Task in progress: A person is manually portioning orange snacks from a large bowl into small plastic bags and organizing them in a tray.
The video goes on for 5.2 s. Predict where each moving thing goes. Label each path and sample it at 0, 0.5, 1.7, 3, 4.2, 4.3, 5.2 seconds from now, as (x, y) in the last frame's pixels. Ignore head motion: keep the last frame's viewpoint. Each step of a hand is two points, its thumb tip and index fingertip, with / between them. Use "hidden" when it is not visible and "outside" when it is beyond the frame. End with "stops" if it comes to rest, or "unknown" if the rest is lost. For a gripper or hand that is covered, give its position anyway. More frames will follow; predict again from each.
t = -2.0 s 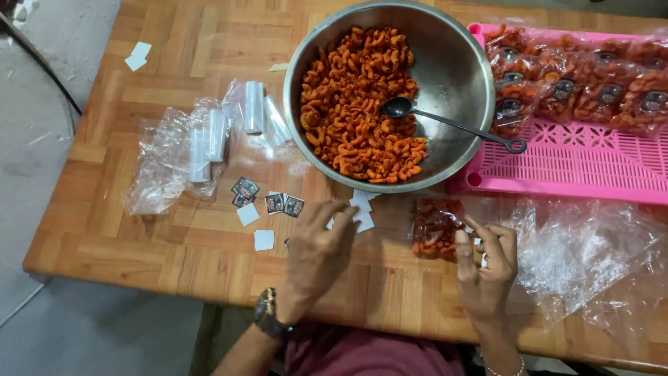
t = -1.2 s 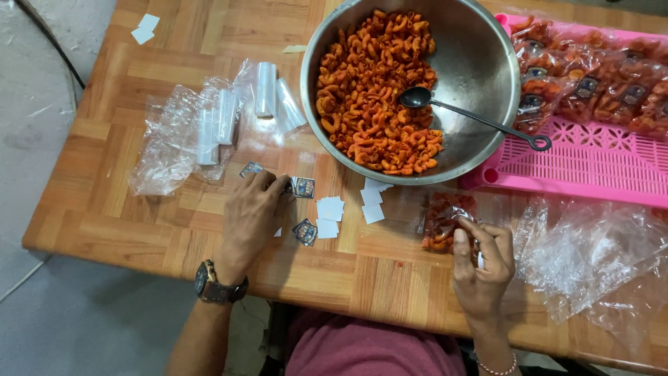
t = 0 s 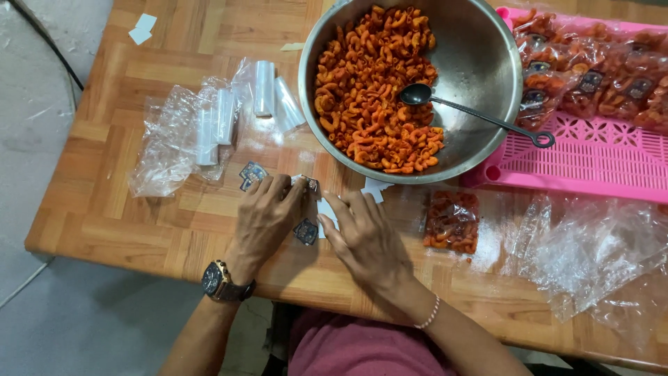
black label sticker: (311, 185) (314, 176) (422, 185) (425, 196) (485, 194) (491, 185) (461, 199)
left hand: (297, 189)/(303, 182) (279, 186)/(292, 174) (410, 185)/(420, 174) (415, 189)/(426, 176) (369, 204)/(386, 205) (365, 201)/(381, 203) (442, 203)/(444, 201)
right hand: (321, 215)/(324, 193) (323, 189)/(323, 183) (420, 188)/(414, 183) (430, 195)/(432, 187) (492, 201)/(488, 195) (500, 192)/(496, 185) (464, 201)/(470, 173)

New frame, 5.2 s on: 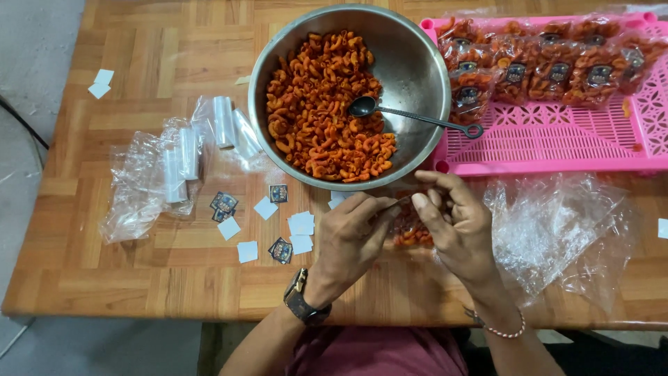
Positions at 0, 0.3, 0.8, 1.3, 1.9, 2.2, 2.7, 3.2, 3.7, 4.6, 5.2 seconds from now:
filled snack bag: (411, 230) (411, 230) (411, 230) (418, 218) (414, 212) (411, 213) (418, 216) (415, 220) (420, 230) (518, 90) (513, 93)
black label sticker: (404, 201) (397, 212) (412, 207) (421, 212) (414, 210) (415, 211) (413, 212) (411, 217) (419, 229) (521, 89) (517, 93)
left hand: (395, 207)/(396, 205) (399, 220)/(403, 218) (415, 224)/(413, 195) (399, 234)/(399, 210) (402, 238)/(410, 224) (404, 236)/(409, 225) (403, 236)/(408, 227) (396, 240)/(403, 230) (391, 244)/(404, 222) (406, 241)/(410, 227) (408, 246)/(418, 232)
right hand: (415, 201)/(416, 175) (423, 221)/(423, 200) (423, 211)/(420, 208) (430, 214)/(428, 214) (425, 215)/(425, 219) (426, 216)/(439, 209) (417, 212)/(428, 214) (419, 218)/(434, 202) (424, 228)/(428, 216) (526, 88)/(559, 66) (577, 169)/(576, 176)

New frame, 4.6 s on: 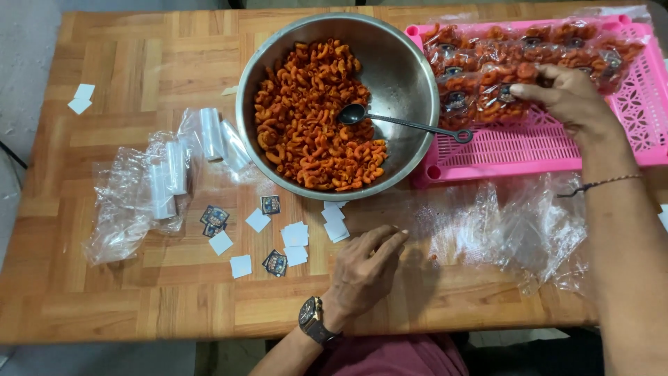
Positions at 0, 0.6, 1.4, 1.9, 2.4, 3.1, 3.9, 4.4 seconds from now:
empty clear plastic bag: hidden hidden (564, 211) (616, 201) (544, 68) (501, 86) (510, 113) (479, 133)
left hand: (400, 246)/(403, 233) (403, 251)/(412, 237) (536, 266)/(563, 239) (531, 212)/(536, 177) (511, 159)/(512, 75) (458, 122)/(480, 79) (473, 121)/(499, 117) (473, 121)/(465, 123)
right hand: (510, 91)/(541, 68) (563, 168)/(562, 175) (546, 210)/(552, 208) (624, 210)/(630, 204) (513, 102)/(514, 96) (544, 81)/(528, 75) (567, 67)/(552, 93) (556, 72)/(534, 123)

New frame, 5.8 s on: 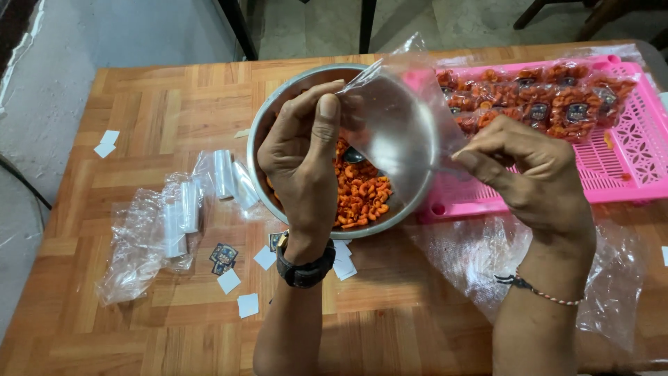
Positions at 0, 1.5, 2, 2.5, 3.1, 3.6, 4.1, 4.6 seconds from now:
empty clear plastic bag: (402, 120) (451, 137) (454, 133) (460, 169) (463, 180) (475, 196) (456, 202) (452, 201)
left hand: (329, 103)/(339, 88) (430, 151)/(422, 146) (426, 149)/(415, 147) (437, 195)/(433, 158) (432, 191)/(436, 184) (459, 194)/(447, 191) (460, 201)/(413, 189) (465, 203)/(466, 175)
right hand: (460, 165)/(461, 161) (500, 131)/(530, 82) (516, 130)/(539, 95) (500, 141)/(504, 126) (512, 148)/(525, 138) (545, 169)/(549, 162) (501, 170)/(515, 163) (489, 175)/(495, 173)

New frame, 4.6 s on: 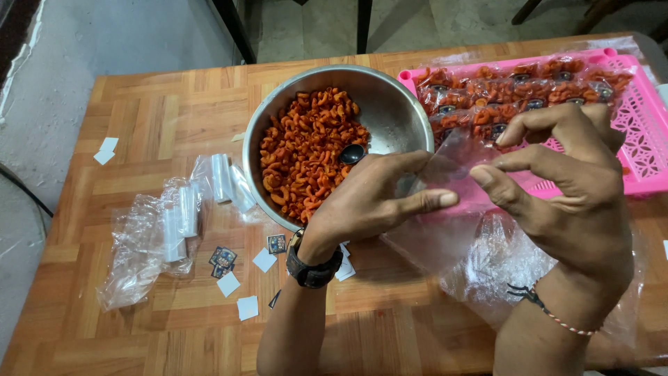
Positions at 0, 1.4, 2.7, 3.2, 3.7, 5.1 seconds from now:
empty clear plastic bag: (444, 198) (429, 178) (436, 205) (430, 214) (439, 233) (474, 134)
left hand: (454, 200)/(458, 172) (439, 172)/(413, 171) (436, 175)/(442, 189) (453, 202)/(472, 168) (436, 201)/(428, 189) (398, 148)/(405, 152)
right hand: (480, 171)/(487, 169) (499, 154)/(512, 128) (470, 163)/(473, 145) (463, 195)/(471, 184) (463, 219)/(463, 197) (546, 101)/(537, 115)

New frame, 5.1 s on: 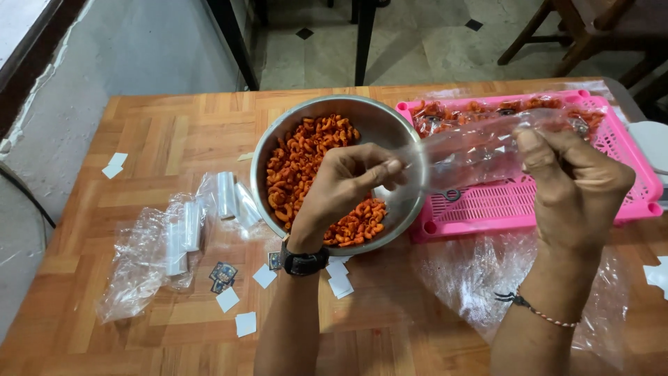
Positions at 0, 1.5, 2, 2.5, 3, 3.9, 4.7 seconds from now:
empty clear plastic bag: (464, 157) (429, 243) (415, 243) (348, 185) (317, 155) (310, 142) (311, 141)
black long-handled spoon: (444, 193) (444, 193) (444, 193) (398, 183) (378, 188) (381, 130) (364, 143)
left hand: (398, 167)/(403, 172) (415, 281)/(480, 226) (423, 290)/(455, 225) (362, 241)/(377, 163) (334, 172)/(336, 113) (329, 156)/(327, 104) (328, 144)/(328, 104)
right hand: (526, 131)/(519, 143) (475, 253)/(456, 234) (438, 249)/(437, 248) (394, 169)/(398, 159) (388, 198)/(388, 184) (400, 151)/(407, 142) (379, 157)/(384, 151)

